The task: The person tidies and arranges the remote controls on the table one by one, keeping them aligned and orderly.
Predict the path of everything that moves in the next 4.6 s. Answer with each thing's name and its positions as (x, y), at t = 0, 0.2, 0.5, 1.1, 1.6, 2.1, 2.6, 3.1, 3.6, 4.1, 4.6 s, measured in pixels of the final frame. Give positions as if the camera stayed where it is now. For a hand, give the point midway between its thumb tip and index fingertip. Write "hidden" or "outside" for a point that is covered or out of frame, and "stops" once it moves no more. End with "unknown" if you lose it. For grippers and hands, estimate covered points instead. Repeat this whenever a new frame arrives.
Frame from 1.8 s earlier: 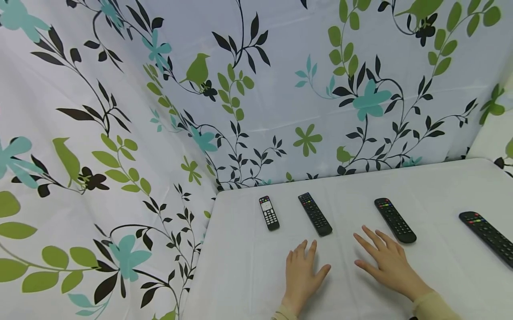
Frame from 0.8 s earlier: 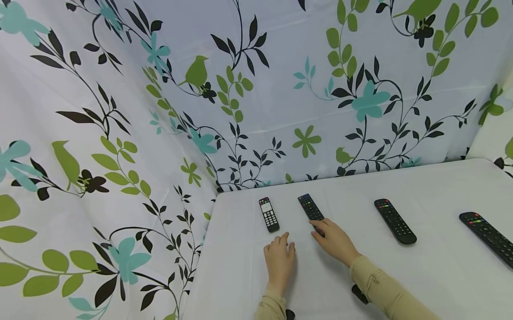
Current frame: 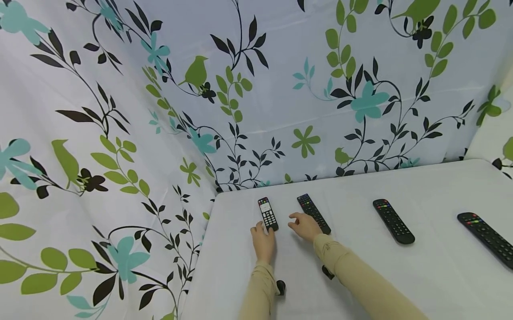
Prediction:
small black remote with white buttons: (268, 214) (268, 214) (268, 213) (268, 215) (271, 221) (275, 224) (278, 228) (278, 233) stops
left hand: (262, 224) (260, 223) (261, 221) (265, 222) (265, 228) (269, 234) (270, 240) (271, 245) (271, 248) (271, 247) (285, 232)
right hand: (284, 220) (280, 218) (276, 220) (278, 225) (277, 230) (276, 234) (278, 238) (279, 243) (279, 246) (281, 243) (298, 223)

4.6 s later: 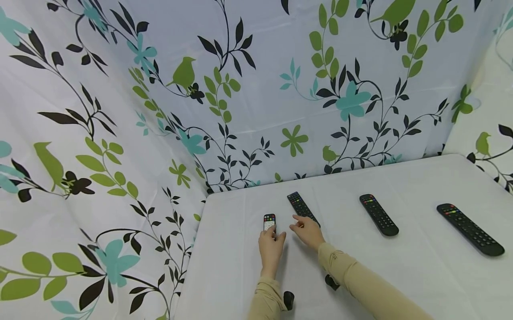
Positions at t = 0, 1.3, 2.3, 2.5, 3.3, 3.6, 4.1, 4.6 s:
slim rectangular black remote: (303, 210) (303, 213) (300, 227) stops
left hand: (276, 229) (298, 224) (291, 241) (291, 241) (290, 240) (296, 231) (325, 220) (357, 218)
right hand: (288, 220) (311, 221) (304, 237) (304, 237) (306, 236) (310, 233) (339, 212) (376, 205)

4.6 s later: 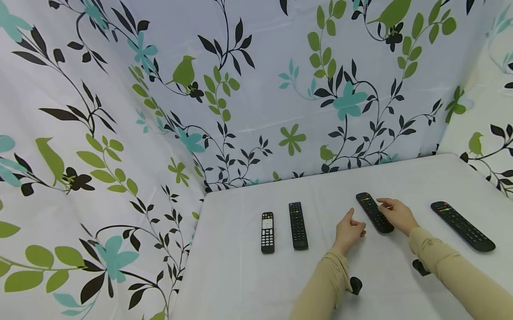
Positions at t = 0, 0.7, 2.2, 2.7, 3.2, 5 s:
rounded black remote: (374, 212) (375, 212) (341, 216) (331, 217) stops
large black remote with colored buttons: (463, 226) (463, 226) (463, 226) (463, 226) (463, 226) (428, 218)
left hand: (353, 215) (368, 221) (332, 225) (325, 226) (323, 224) (382, 223)
right hand: (372, 203) (380, 210) (344, 215) (336, 216) (335, 216) (425, 211)

